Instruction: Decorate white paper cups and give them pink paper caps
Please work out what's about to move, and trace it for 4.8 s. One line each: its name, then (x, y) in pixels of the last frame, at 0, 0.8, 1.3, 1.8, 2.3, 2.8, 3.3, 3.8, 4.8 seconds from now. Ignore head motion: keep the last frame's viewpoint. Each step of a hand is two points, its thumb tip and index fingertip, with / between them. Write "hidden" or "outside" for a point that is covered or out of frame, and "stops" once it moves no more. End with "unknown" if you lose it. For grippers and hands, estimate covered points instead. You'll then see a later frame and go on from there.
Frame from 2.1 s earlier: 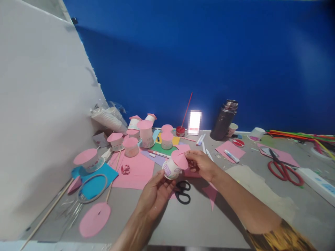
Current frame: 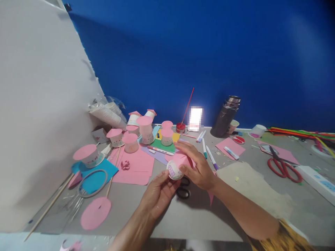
decorated white paper cup: (175, 169) (174, 162) (184, 170) (184, 165) (183, 163) (182, 161) (182, 154) (181, 160) (181, 159)
pink paper cone cap: (181, 162) (167, 148) (177, 157) (173, 154) (170, 149) (170, 148) (174, 141) (174, 144) (174, 145)
left hand: (169, 171)/(170, 168) (166, 166)/(170, 160) (172, 169)/(176, 165) (199, 165)/(186, 134) (182, 149)/(180, 139) (186, 157)/(179, 137) (169, 142)/(167, 131) (172, 142)/(181, 138) (168, 143)/(178, 138)
right hand: (179, 165)/(173, 147) (177, 181)/(170, 148) (187, 164)/(179, 152) (189, 161)/(186, 157) (188, 163)/(187, 160) (188, 161)/(187, 160) (190, 160)/(189, 169) (190, 165)/(188, 172) (190, 166)/(190, 173)

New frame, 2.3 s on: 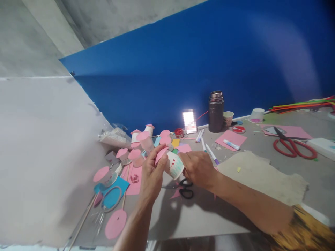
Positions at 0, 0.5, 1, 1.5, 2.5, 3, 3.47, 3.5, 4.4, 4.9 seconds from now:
decorated white paper cup: (174, 165) (174, 164) (173, 158) (172, 163) (172, 162) (177, 161) (175, 160) (174, 160) (170, 157) (172, 153)
pink paper cone cap: (162, 155) (162, 155) (164, 147) (164, 150) (164, 151) (170, 152) (172, 149) (170, 149) (168, 147) (167, 147)
left hand: (167, 153)/(166, 145) (171, 159)/(164, 143) (155, 150)/(157, 141) (155, 149)/(169, 144) (154, 151)/(167, 144) (180, 168)/(170, 149) (168, 166)/(167, 154) (167, 165)/(165, 153) (165, 162)/(167, 154) (170, 156)/(164, 150)
right hand: (183, 164)/(182, 162) (182, 163)/(182, 162) (182, 161)/(181, 169) (184, 166)/(183, 172) (185, 167)/(185, 172) (179, 158)/(178, 160) (179, 159)/(178, 158) (180, 158)/(178, 157) (175, 160)/(175, 163) (176, 159)/(179, 164)

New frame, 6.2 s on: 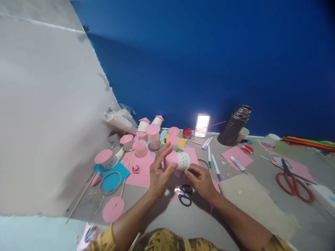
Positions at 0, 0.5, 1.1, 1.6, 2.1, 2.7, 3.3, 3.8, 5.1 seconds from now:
decorated white paper cup: (181, 162) (181, 162) (186, 163) (184, 165) (179, 163) (180, 161) (162, 157) (111, 155) (98, 155)
pink paper cone cap: (171, 160) (171, 160) (188, 150) (185, 152) (181, 152) (177, 149) (160, 148) (105, 146) (92, 148)
left hand: (175, 162)/(172, 148) (174, 158)/(172, 148) (189, 171)/(189, 152) (188, 172)/(186, 158) (184, 169)/(173, 150) (184, 167)/(178, 155) (169, 163)/(160, 151) (120, 157)/(114, 151) (107, 156)/(97, 155)
right hand: (185, 171)/(183, 175) (184, 171)/(184, 176) (195, 168)/(193, 169) (200, 165)/(197, 150) (202, 161)/(198, 151) (191, 165)/(189, 165) (186, 172)/(185, 175) (186, 171)/(185, 175) (184, 174)/(186, 179)

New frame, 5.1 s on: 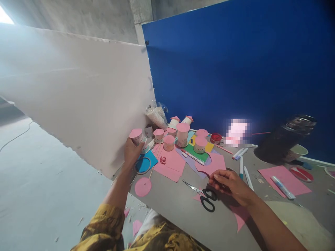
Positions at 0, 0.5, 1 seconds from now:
left hand: (143, 142)/(137, 139) (142, 144)/(134, 138) (164, 159)/(160, 159)

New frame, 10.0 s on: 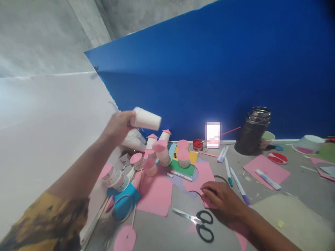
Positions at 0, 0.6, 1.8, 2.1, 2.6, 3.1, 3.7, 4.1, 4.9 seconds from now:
plain white paper cup: hidden (202, 180) (200, 176) (200, 175) (201, 178) (188, 168) (192, 170) (194, 173) (190, 171)
plain white paper cup: hidden (170, 174) (153, 185) stops
white marker with purple cap: (239, 185) (239, 185) (239, 185) (239, 185) (239, 185) (239, 185) (239, 185) (239, 185) (229, 179)
right hand: (203, 190)/(201, 194) (203, 191)/(201, 173) (207, 187)/(203, 169) (209, 180)/(208, 165) (216, 171)/(214, 162) (235, 158)/(236, 165) (229, 172)/(225, 169) (239, 173)/(242, 175) (229, 183)/(221, 165)

